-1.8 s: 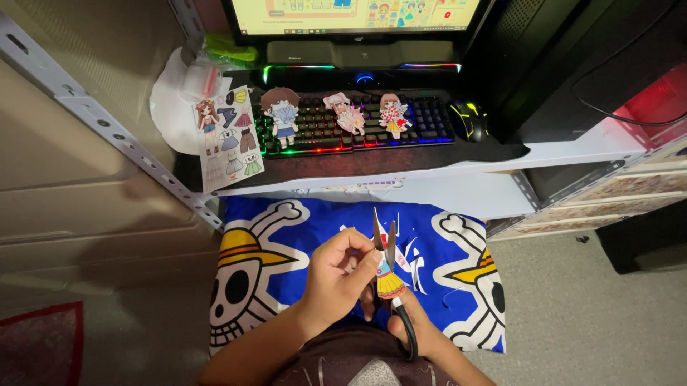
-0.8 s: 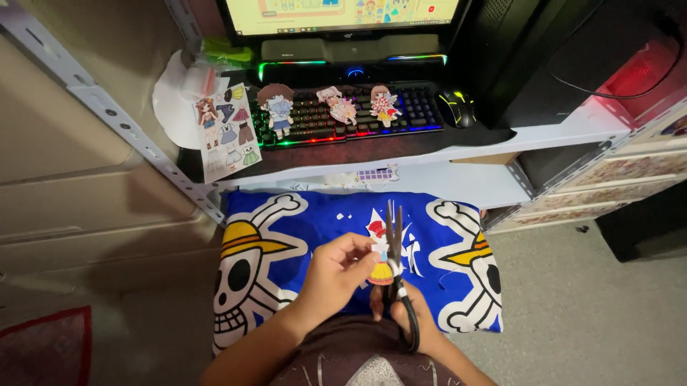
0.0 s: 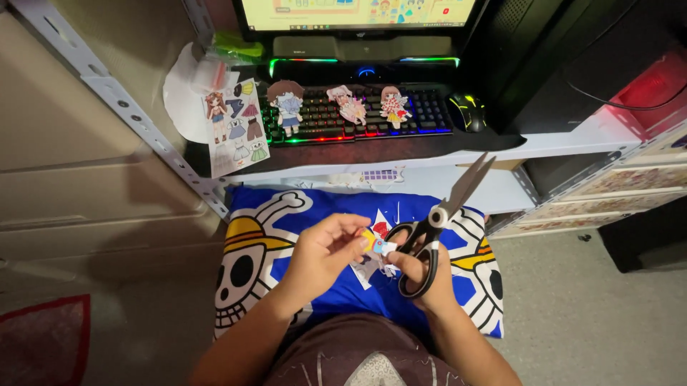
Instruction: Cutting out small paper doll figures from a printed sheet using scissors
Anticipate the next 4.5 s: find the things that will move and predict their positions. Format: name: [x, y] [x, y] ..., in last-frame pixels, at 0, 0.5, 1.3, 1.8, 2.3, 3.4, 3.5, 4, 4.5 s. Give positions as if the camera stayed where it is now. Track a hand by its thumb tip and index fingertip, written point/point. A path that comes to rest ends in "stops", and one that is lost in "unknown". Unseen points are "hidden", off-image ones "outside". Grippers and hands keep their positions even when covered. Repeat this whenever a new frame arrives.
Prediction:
black-handled scissors: [438, 217] [417, 227] [386, 263] [385, 262] [382, 261] [384, 260] [384, 260] stops
yellow and blue paper dress cutout: [375, 243] [368, 225] [371, 211] [370, 211] [368, 211] [370, 215] [371, 215] [379, 216] [383, 216]
left hand: [368, 244]/[368, 221] [370, 232]/[366, 209] [374, 219]/[369, 197] [374, 221]/[369, 199] [372, 222]/[367, 200] [371, 222]/[368, 208] [373, 223]/[370, 208] [379, 225]/[374, 209] [382, 225]/[376, 213]
right hand: [385, 253]/[394, 241] [379, 268]/[379, 256] [384, 302]/[367, 284] [391, 296]/[369, 286] [387, 295]/[375, 293] [390, 297]/[374, 295] [391, 298]/[373, 292] [401, 300]/[374, 287] [401, 301]/[375, 286]

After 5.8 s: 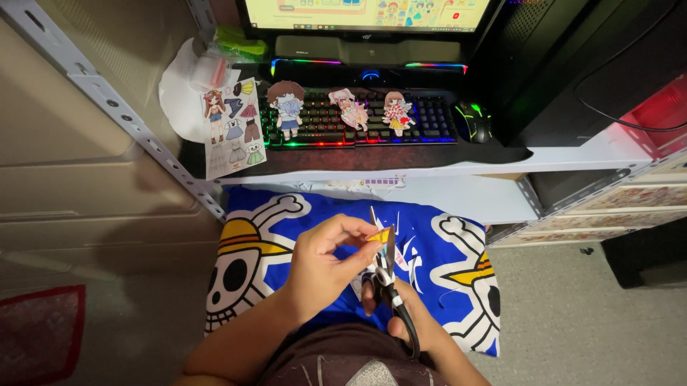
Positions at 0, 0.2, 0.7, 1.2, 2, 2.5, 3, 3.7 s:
yellow and blue paper dress cutout: [380, 237] [379, 237] [373, 236] [373, 239] [369, 239] [365, 242] stops
right hand: [399, 325]/[366, 303] [398, 324]/[367, 302] [395, 321]/[368, 303] [397, 323]/[363, 303] [396, 314]/[364, 297] [393, 309]/[363, 293] stops

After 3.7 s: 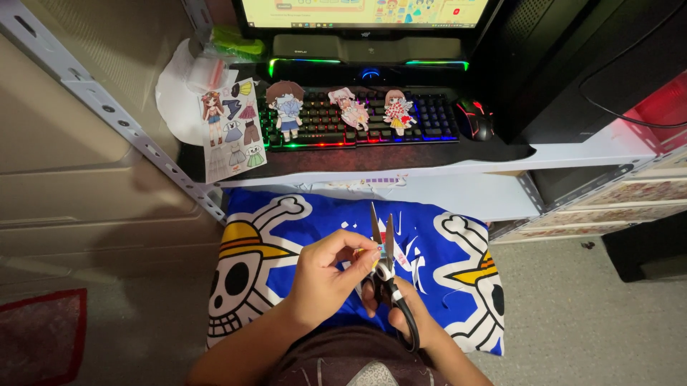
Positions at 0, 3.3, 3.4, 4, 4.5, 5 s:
black-handled scissors: [384, 271] [398, 277] [402, 278] [465, 258] [465, 252] [468, 247]
yellow and blue paper dress cutout: [371, 252] [410, 270] [412, 272] [361, 202] [390, 115] [396, 117]
left hand: [376, 256]/[374, 250] [406, 270]/[397, 265] [408, 273]/[401, 266] [361, 198]/[366, 186] [394, 132]/[399, 112] [382, 255]/[384, 212]
right hand: [397, 314]/[367, 300] outside/[364, 376] [380, 377]/[369, 361] [441, 283]/[427, 276] [450, 273]/[427, 269] [450, 267]/[438, 270]

